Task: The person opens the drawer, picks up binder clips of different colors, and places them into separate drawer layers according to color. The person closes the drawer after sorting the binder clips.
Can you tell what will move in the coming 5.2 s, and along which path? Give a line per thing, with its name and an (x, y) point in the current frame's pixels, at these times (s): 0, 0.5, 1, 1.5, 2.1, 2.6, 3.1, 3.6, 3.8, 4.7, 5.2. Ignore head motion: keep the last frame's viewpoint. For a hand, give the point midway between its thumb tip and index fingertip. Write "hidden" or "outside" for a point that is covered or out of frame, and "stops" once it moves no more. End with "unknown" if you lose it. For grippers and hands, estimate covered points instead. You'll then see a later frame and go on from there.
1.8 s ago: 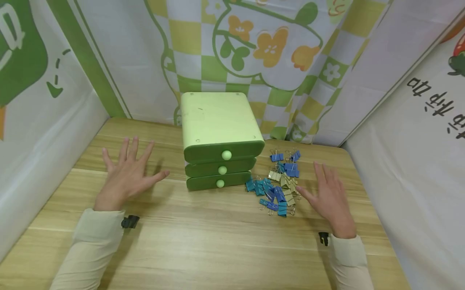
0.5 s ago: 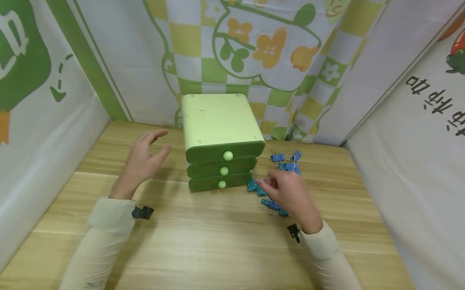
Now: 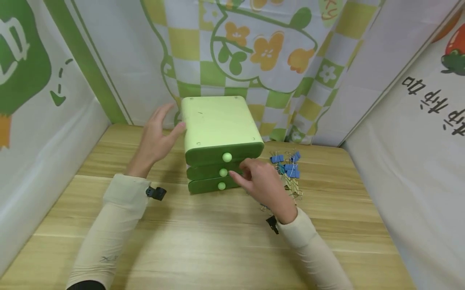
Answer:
dark green drawer with round knob: (225, 153) (225, 153) (225, 152) (225, 154) (227, 160) (227, 166) (229, 170) stops
left hand: (176, 113) (192, 105) stops
right hand: (229, 172) (222, 166) (219, 166) (220, 165) (225, 177) (230, 190) (231, 196) (257, 192) (266, 189) unknown

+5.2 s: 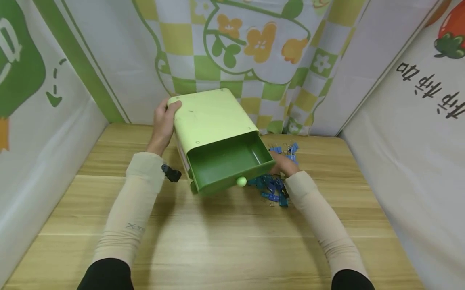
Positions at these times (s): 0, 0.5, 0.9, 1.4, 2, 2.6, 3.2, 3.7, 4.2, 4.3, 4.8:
teal binder clip: hidden hidden hidden (273, 153) (275, 141) (256, 147) (214, 170) (204, 177) stops

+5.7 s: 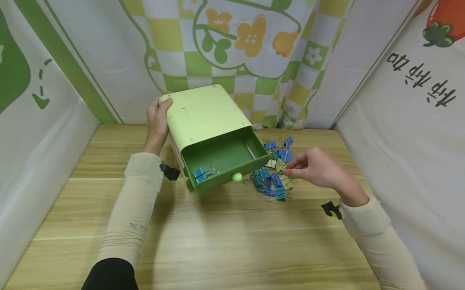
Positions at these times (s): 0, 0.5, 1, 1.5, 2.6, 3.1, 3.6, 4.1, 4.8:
teal binder clip: (280, 194) (280, 194) (280, 194) (280, 194) (284, 166) (281, 148) (261, 144) (234, 150) (213, 168)
right hand: (277, 173) (283, 183) (280, 191) (279, 192) (284, 164) (282, 146) (262, 141) (234, 147) (213, 163)

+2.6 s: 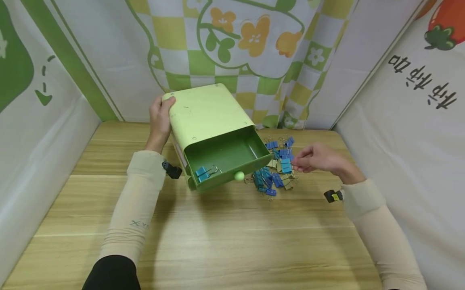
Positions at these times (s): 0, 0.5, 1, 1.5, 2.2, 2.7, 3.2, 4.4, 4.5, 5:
teal binder clip: (286, 165) (284, 148) (264, 144) (237, 149) (216, 167) stops
right hand: (285, 163) (284, 146) (265, 141) (237, 146) (215, 162) (212, 165) (223, 153) (257, 187) (257, 190) (259, 195)

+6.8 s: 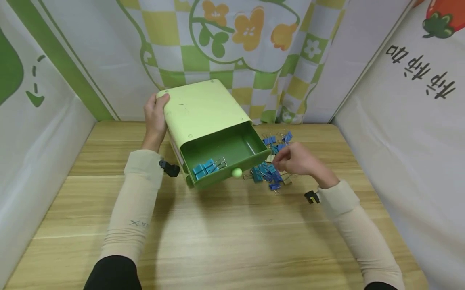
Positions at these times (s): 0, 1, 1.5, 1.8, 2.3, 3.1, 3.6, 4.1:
small teal binder clip: (270, 169) (265, 134) (237, 148) (229, 160) (219, 165) (212, 169) stops
right hand: (268, 164) (261, 131) (233, 144) (225, 154) (216, 160) (229, 142) (243, 161) (253, 185)

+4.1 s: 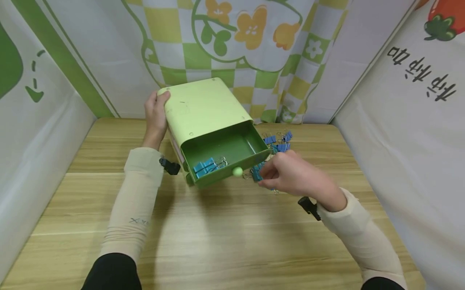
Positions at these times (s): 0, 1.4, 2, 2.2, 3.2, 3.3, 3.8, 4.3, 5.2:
teal binder clip: (256, 174) hidden (254, 177) (257, 176) (280, 141) (282, 136) (266, 132) (241, 140) (229, 159)
right hand: (253, 185) (252, 169) (255, 172) (257, 170) (283, 138) (284, 135) (269, 127) (245, 133) (233, 147)

